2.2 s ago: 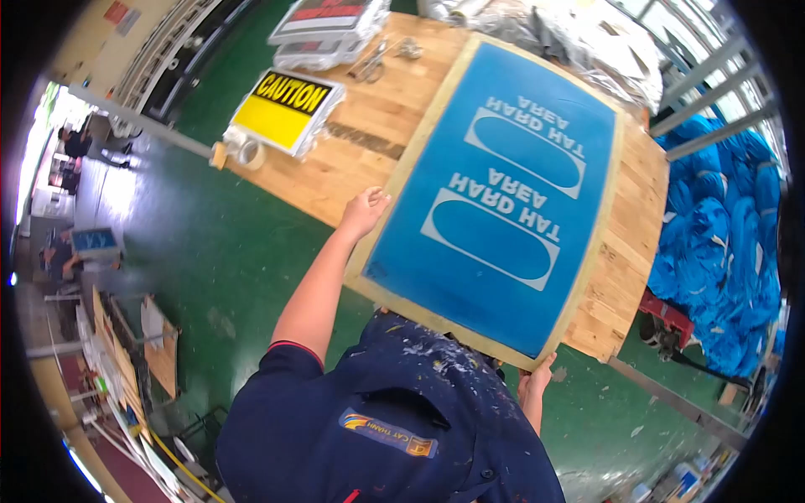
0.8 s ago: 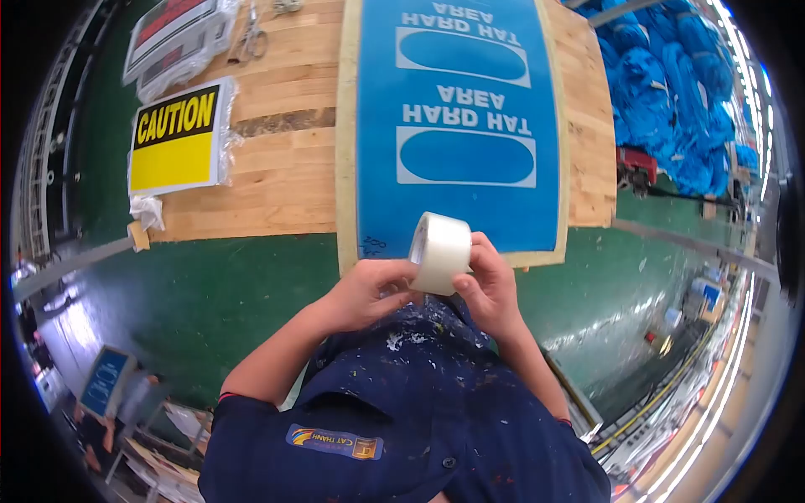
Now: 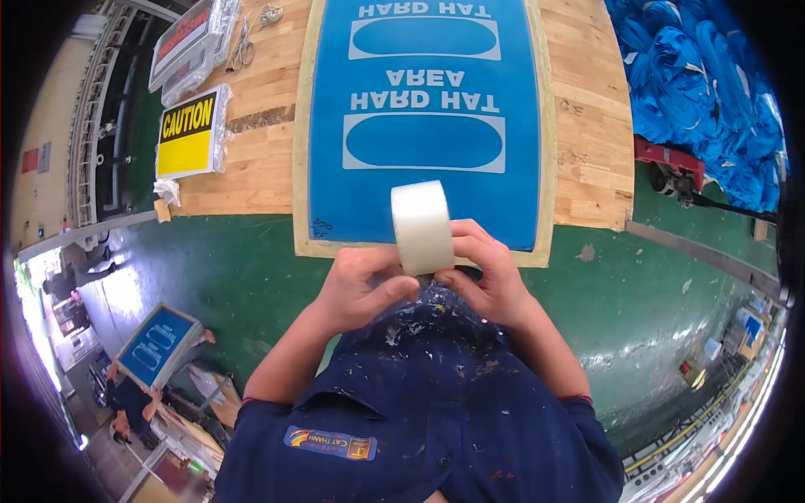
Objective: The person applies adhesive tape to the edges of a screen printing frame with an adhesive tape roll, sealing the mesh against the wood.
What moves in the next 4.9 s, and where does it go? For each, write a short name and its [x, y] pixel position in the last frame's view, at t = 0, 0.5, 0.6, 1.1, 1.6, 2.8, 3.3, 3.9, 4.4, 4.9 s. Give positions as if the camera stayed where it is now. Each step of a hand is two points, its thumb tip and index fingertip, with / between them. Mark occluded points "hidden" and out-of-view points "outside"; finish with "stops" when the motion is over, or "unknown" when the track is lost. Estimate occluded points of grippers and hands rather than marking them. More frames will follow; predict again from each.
roll of clear adhesive tape: [423, 228] [473, 211] [481, 212] [461, 199] [442, 189] [456, 262] [456, 270] [465, 258] [468, 266] [466, 257]
left hand: [414, 280]/[421, 266] [486, 265]/[486, 250] [493, 264]/[492, 245] [484, 254]/[478, 232] [461, 239]/[455, 212] [444, 319]/[445, 216] [471, 324]/[485, 227] [458, 291]/[455, 211] [467, 290]/[467, 215] [460, 267]/[456, 205]
right hand: [434, 282]/[432, 247] [504, 264]/[517, 224] [508, 267]/[528, 215] [503, 242]/[522, 204] [468, 234]/[490, 204] [494, 309]/[517, 276] [492, 315]/[507, 278] [493, 322]/[530, 282] [497, 339]/[532, 295] [496, 324]/[530, 279]

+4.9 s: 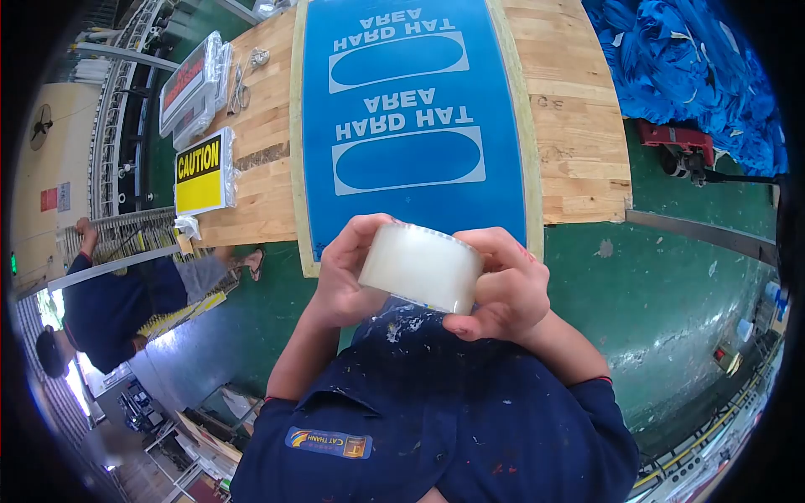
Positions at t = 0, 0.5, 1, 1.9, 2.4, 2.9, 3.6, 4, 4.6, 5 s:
roll of clear adhesive tape: [420, 268] [424, 262] [404, 276] [398, 274] [429, 310] [343, 335] [252, 333] [243, 328] [242, 327] [242, 319]
left hand: [395, 278]/[393, 223] [400, 281]/[383, 222] [399, 294]/[361, 231] [380, 280]/[369, 217] [428, 345]/[386, 273] [331, 326]/[327, 291] [249, 331]/[249, 292] [245, 312]/[246, 288] [244, 322]/[243, 289] [240, 311]/[239, 282]
right hand: [426, 328]/[456, 285] [436, 316]/[451, 274] [436, 321]/[450, 297] [418, 346]/[420, 279] [462, 344]/[460, 291] [364, 375]/[353, 335] [260, 371]/[257, 344] [243, 364]/[246, 342] [250, 366]/[251, 339] [247, 359]/[258, 331]

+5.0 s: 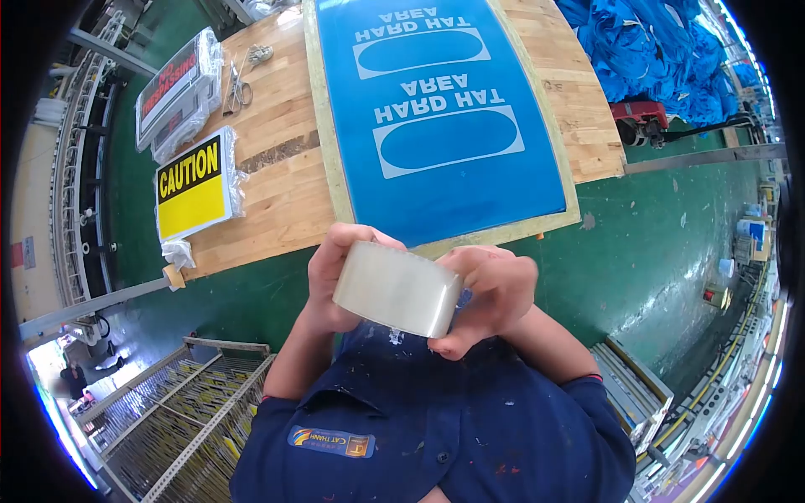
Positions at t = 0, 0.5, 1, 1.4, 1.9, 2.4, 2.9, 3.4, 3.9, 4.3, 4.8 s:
roll of clear adhesive tape: [396, 289] [390, 269] [401, 262] [423, 244] [444, 236] [451, 234] [478, 223] [574, 216] [591, 196] [589, 196] [736, 222]
long strip of clear tape: hidden hidden hidden hidden hidden hidden hidden [473, 242] [473, 235] [485, 229] [606, 403]
left hand: [381, 284]/[370, 243] [363, 255]/[367, 227] [383, 244]/[394, 227] [417, 257]/[426, 231] [426, 233]/[423, 226] [432, 225]/[424, 219] [446, 213]/[443, 219] [337, 258]/[339, 259] [345, 255]/[343, 260] [337, 260]/[336, 263] [179, 338]/[170, 335]
right hand: [425, 345]/[443, 289] [446, 270]/[446, 256] [448, 274]/[446, 264] [438, 251]/[442, 241] [435, 238]/[438, 207] [443, 229]/[448, 229] [483, 224]/[469, 200] [564, 224]/[555, 205] [581, 199]/[581, 186] [587, 193]/[582, 189] [739, 241]/[744, 225]

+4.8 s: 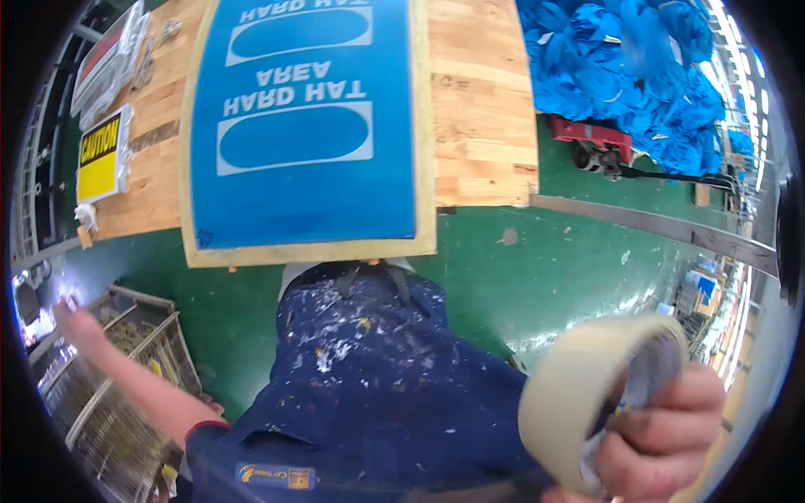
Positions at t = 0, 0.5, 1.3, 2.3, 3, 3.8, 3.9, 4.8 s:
roll of clear adhesive tape: [604, 400] [541, 333] [490, 168] stops
long strip of clear tape: [327, 484] [277, 484] [232, 478] [295, 249] [293, 250] [296, 249] [295, 249] [302, 247]
left hand: [66, 301]/[62, 297] [53, 336]/[53, 329] [48, 305]/[49, 293] [182, 249]/[188, 254] [184, 246]/[187, 253] [187, 250]/[184, 246] [187, 253]/[185, 245] [175, 253]/[176, 249]
right hand: [542, 472]/[566, 465] [586, 351]/[588, 332] outside [430, 231]/[431, 244] [429, 228]/[430, 243] [428, 231]/[428, 235] [427, 235]/[427, 236] [449, 234]/[442, 231]

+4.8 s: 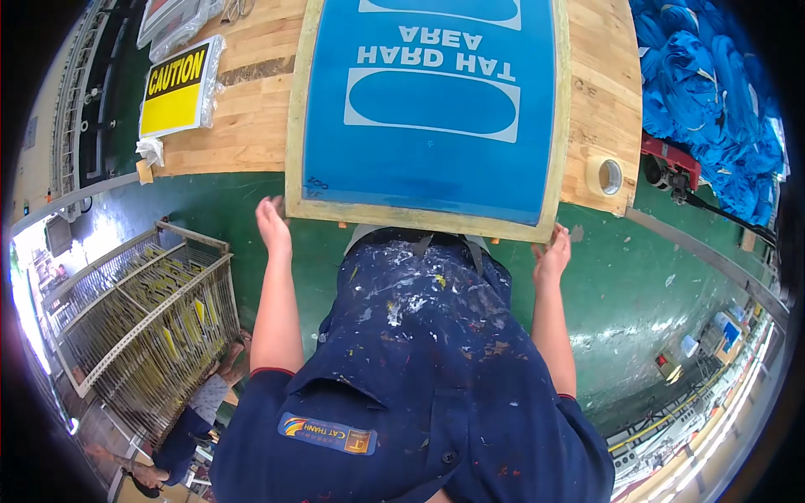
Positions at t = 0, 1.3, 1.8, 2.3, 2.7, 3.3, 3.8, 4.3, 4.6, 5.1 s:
roll of clear adhesive tape: [605, 176] [443, 208] [282, 206] [509, 216] [588, 230] [506, 219] [506, 235] [552, 247] [633, 318] [699, 363]
short strip of clear tape: hidden hidden hidden hidden hidden hidden hidden [489, 234] [531, 435] [584, 472]
left hand: [270, 200]/[269, 195] [290, 179]/[305, 179] [246, 182]/[293, 178] [295, 175]/[302, 178] [296, 179]/[273, 167] [442, 238]/[444, 217] [495, 245]/[498, 224] [450, 214]/[438, 222] [424, 437]/[379, 446] outside
right hand: [563, 229]/[554, 224] [424, 231]/[430, 230] [278, 226]/[276, 222] [489, 216]/[500, 219] [573, 227]/[579, 233] [504, 259]/[513, 249] [503, 270]/[508, 265] [521, 253]/[541, 224] [614, 378]/[620, 377] [664, 433]/[669, 434]

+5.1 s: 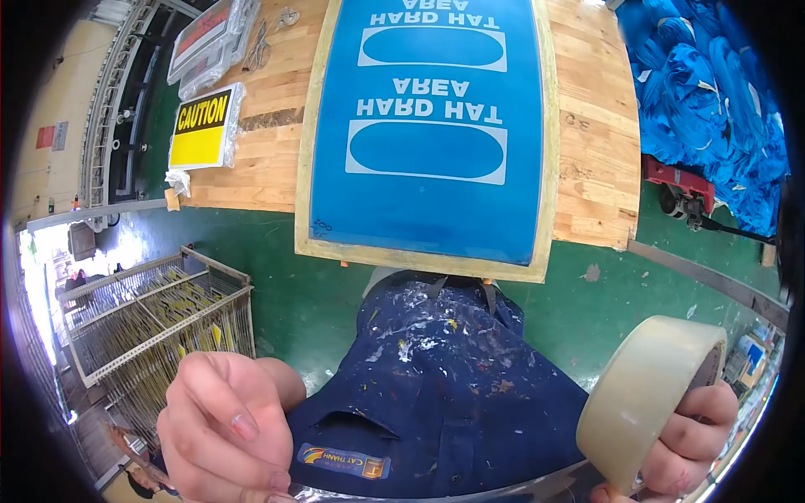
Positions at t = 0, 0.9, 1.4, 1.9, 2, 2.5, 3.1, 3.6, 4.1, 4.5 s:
roll of clear adhesive tape: [652, 400] [602, 222] stops
short strip of clear tape: [465, 494] [423, 235] [398, 223] [406, 215] [411, 210] [417, 197] stops
left hand: outside/[271, 500] [394, 223]/[389, 224] [389, 217]/[385, 218] [386, 204]/[388, 205] [389, 201]/[392, 201] [396, 187]/[392, 192] [399, 183]/[388, 184] [397, 191]/[395, 187] [399, 186]/[399, 190] [398, 183]/[396, 190]
right hand: [596, 478]/[597, 480] [537, 225]/[546, 202] [416, 224]/[410, 213] [427, 209]/[428, 211] [432, 205]/[433, 209] [438, 192]/[442, 200] stops

